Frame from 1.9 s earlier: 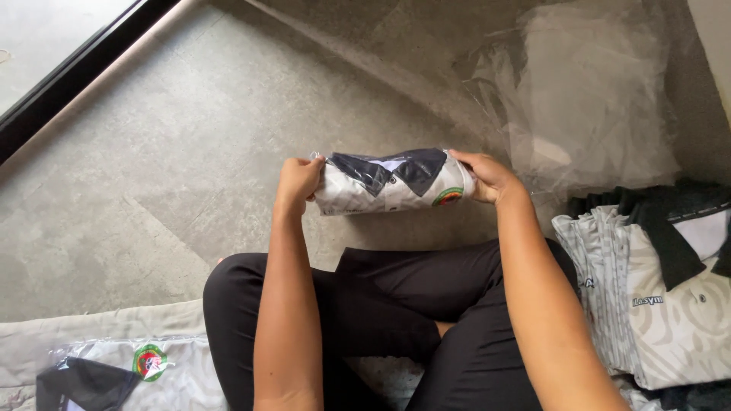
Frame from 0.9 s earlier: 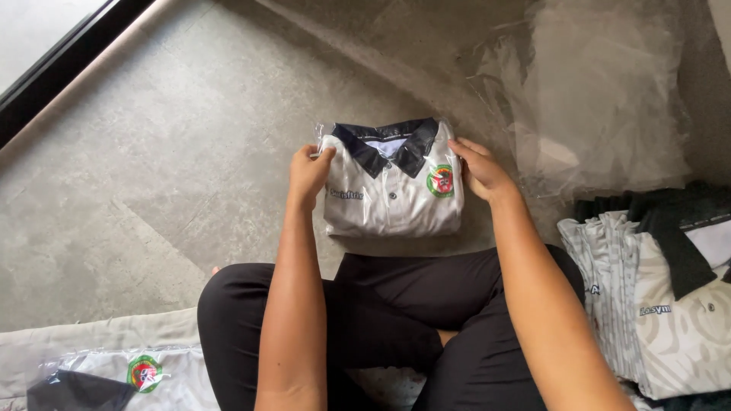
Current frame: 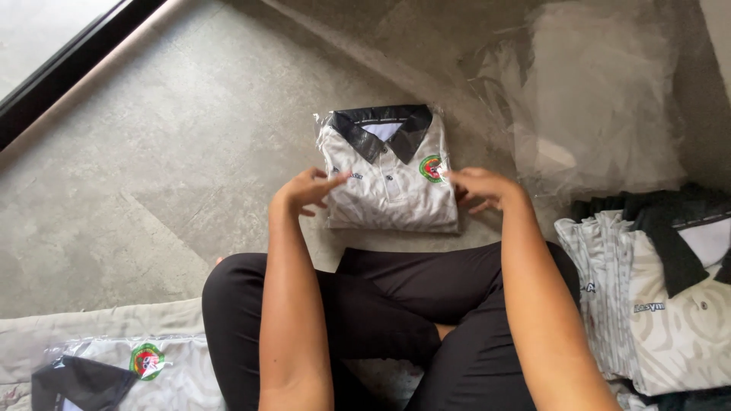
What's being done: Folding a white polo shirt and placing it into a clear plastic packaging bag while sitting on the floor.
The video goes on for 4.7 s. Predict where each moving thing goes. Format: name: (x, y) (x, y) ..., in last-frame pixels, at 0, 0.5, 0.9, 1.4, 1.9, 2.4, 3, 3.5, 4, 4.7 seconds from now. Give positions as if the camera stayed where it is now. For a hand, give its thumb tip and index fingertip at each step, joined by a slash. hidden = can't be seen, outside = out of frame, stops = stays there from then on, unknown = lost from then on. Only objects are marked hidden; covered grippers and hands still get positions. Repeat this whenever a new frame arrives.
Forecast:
bagged white polo shirt with black collar: (388, 172) (390, 178) (390, 182) stops
left hand: (350, 174)/(322, 178) (343, 211)/(327, 221) (361, 190)/(334, 174) (380, 156)/(348, 128) (386, 151)/(352, 117) (386, 151)/(353, 120) (387, 147)/(354, 117) (392, 144)/(358, 116) (391, 146)/(358, 117) (378, 136)/(349, 111)
right hand: (445, 171)/(457, 178) (448, 205)/(458, 197) (443, 183)/(461, 174) (397, 159)/(421, 126) (390, 156)/(413, 118) (391, 156)/(414, 121) (467, 125)/(468, 125) (454, 117)/(459, 122) (456, 111)/(461, 103) (407, 126)/(427, 100)

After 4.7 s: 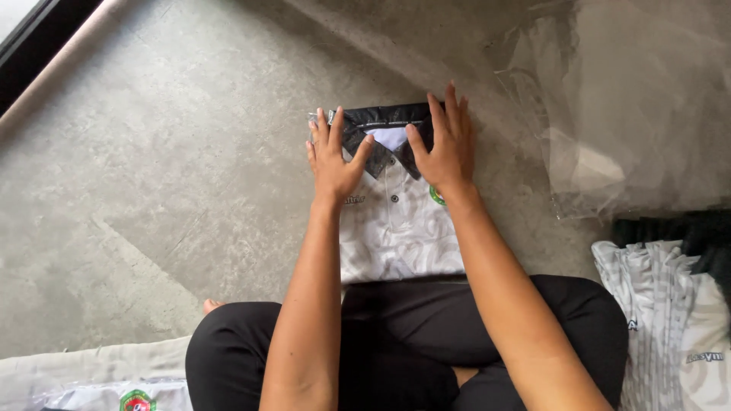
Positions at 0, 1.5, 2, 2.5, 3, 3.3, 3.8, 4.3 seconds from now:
bagged white polo shirt with black collar: (394, 195) (391, 198) (390, 200) (391, 199) (390, 198) (390, 200) (389, 208) (390, 211)
left hand: (373, 139)/(340, 109) (375, 153)/(340, 124) (329, 137)/(328, 122) (316, 145)/(295, 142) (330, 148)/(317, 146) (328, 146)/(313, 143) (349, 172)/(329, 169) (342, 175)/(334, 176)
right hand: (407, 127)/(430, 95) (400, 145)/(422, 116) (433, 127)/(428, 112) (456, 132)/(467, 121) (442, 140)/(452, 130) (442, 144)/(456, 129) (428, 170)/(441, 154) (440, 168)/(448, 166)

